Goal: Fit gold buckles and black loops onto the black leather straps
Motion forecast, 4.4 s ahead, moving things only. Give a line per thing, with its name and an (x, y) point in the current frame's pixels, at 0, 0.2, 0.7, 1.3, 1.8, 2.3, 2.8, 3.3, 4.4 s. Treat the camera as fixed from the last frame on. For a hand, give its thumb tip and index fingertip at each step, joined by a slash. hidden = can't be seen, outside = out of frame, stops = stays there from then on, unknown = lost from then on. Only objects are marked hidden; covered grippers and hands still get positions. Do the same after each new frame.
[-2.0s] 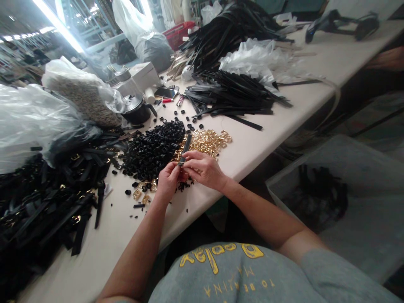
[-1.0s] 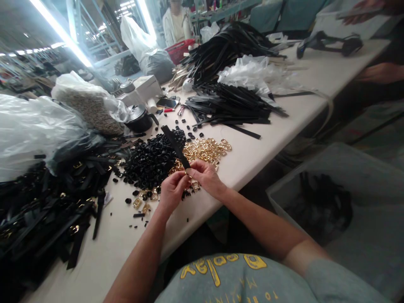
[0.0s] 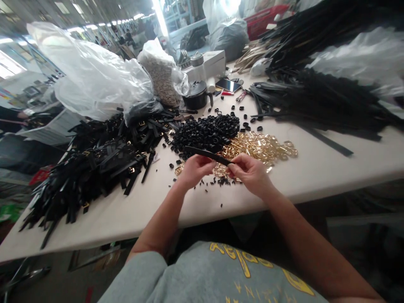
black leather strap with gold buckle: (208, 155) (206, 149) (195, 148) (208, 142) (210, 143) (213, 146) (213, 149) (215, 152) (216, 148)
small black loop: hidden hidden (176, 167) (209, 155) (213, 156) (217, 161) (218, 160) stops
left hand: (213, 163)/(211, 161) (177, 162)/(175, 164) (175, 169)/(177, 168) (213, 154)/(208, 153) (214, 157)/(210, 154) (216, 160)/(213, 157) (218, 163)/(214, 157) (220, 166)/(218, 161) (220, 161)/(216, 159)
right hand: (227, 165)/(231, 167) (223, 163)/(228, 166) (210, 164)/(214, 166) (222, 160)/(223, 162) (220, 160)/(222, 164) (222, 166)/(224, 167) (220, 163)/(224, 167) (223, 164)/(226, 167) (220, 162)/(224, 166)

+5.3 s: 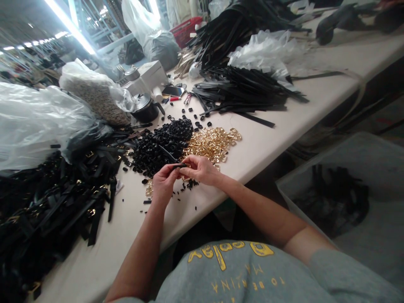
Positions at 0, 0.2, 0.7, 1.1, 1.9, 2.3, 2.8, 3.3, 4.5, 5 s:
black leather strap with gold buckle: (170, 157) (169, 156) (159, 172) (160, 174) (156, 163) (163, 164) (165, 170) (161, 168) hidden hidden
left hand: (181, 169)/(180, 167) (180, 168)/(178, 168) (169, 166)/(174, 168) (173, 165)/(180, 163) (169, 164)/(178, 159) (172, 163)/(179, 162) (176, 167)/(181, 168) (180, 167)/(179, 169) (2, 213)/(8, 209) (44, 204)/(31, 202)
right hand: (180, 171)/(182, 168) (183, 166)/(186, 166) (183, 173)/(184, 173) (184, 170)/(186, 171) (176, 171)/(181, 172) (178, 166)/(184, 173) (180, 171)/(185, 174) (182, 171)/(188, 175) (182, 166)/(182, 167) unknown

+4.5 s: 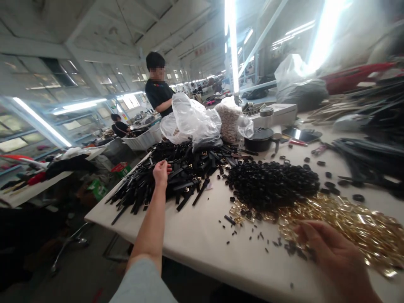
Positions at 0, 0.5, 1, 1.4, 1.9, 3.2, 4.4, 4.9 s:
black leather strap: outside outside outside outside outside (302, 236) (317, 249) (325, 248)
left hand: (165, 161)/(165, 161) (170, 167)/(166, 162) (158, 166)/(154, 164) (158, 161)/(151, 161) (249, 187)/(245, 171) (302, 222)/(290, 217) (315, 239)/(314, 238) (297, 220)/(293, 227)

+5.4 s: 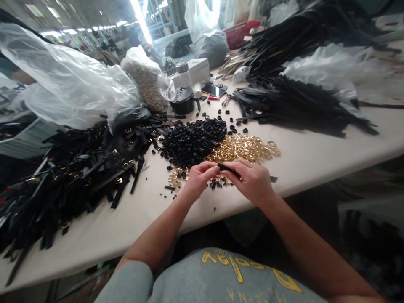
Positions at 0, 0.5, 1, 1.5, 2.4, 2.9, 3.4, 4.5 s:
black leather strap: (239, 174) (243, 171) (242, 171) (242, 171) (245, 177) (244, 179) (235, 179) (230, 190)
small black loop: hidden (169, 166) (170, 165) (216, 165) (221, 171) (223, 171) (218, 173) hidden
left hand: (220, 167)/(220, 170) (169, 166)/(169, 168) (172, 166)/(168, 167) (217, 167)/(211, 169) (223, 174)/(219, 170) (225, 174)/(220, 172) (221, 172)/(216, 176) (182, 167)/(182, 167)
right hand: (224, 171)/(224, 165) (227, 165)/(228, 168) (225, 166)/(226, 168) (224, 165)/(224, 167) (224, 169)/(218, 159) (224, 170)/(220, 163) (226, 179)/(233, 186) (214, 182)/(217, 186)

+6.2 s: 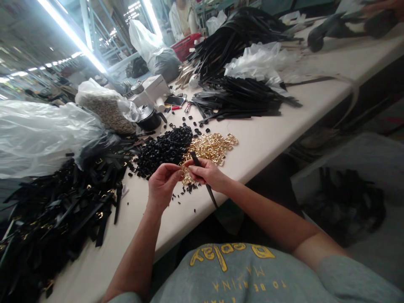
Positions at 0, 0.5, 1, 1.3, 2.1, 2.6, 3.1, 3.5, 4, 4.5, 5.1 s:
black leather strap: (205, 179) (205, 179) (207, 177) (198, 174) (197, 173) (196, 178) (198, 175) (199, 173) (196, 170) stops
gold buckle: (184, 169) (188, 177) (180, 169) (179, 168) (182, 168) (186, 175) (187, 172) (189, 170) stops
left hand: (183, 171)/(179, 170) (187, 179)/(183, 178) (179, 173)/(176, 171) (177, 168)/(173, 167) (181, 167)/(178, 165) (184, 169)/(182, 169) (186, 170)/(181, 171) (186, 170)/(184, 170) (188, 170)/(185, 167) (185, 167)/(183, 167) (186, 168)/(184, 165)
right hand: (187, 168)/(185, 167) (187, 177)/(187, 176) (191, 167)/(196, 174) (188, 174)/(186, 177) (190, 176)/(190, 180) (190, 179)/(192, 182) (186, 176)/(194, 182) (190, 175)/(193, 180) (191, 172)/(192, 177) (191, 172)/(194, 177) (190, 170)/(197, 175)

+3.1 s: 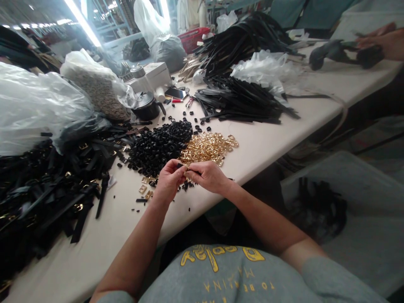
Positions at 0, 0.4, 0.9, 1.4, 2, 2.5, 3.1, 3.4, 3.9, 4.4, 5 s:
black leather strap: (198, 173) (199, 171) (197, 168) (198, 168) (198, 167) (204, 171) (206, 163) (190, 154) (183, 146) (184, 138) (173, 143)
left hand: (187, 167)/(180, 167) (187, 167)/(183, 166) (188, 167)/(185, 164) (186, 164)/(182, 163) (186, 164)/(183, 161) (191, 171)/(190, 166) (190, 171)/(186, 171) (183, 165)/(180, 165) (188, 164)/(187, 164) (192, 168)/(190, 167) (149, 187)/(150, 187)
right hand: (185, 173)/(192, 180) (190, 172)/(191, 177) (190, 169)/(191, 175) (191, 169)/(193, 175) (190, 167)/(196, 174) (193, 175)/(196, 181) (193, 166)/(195, 165) (186, 169)/(190, 168) (188, 169)/(180, 162) (186, 164)/(185, 163) (185, 166)/(189, 169)

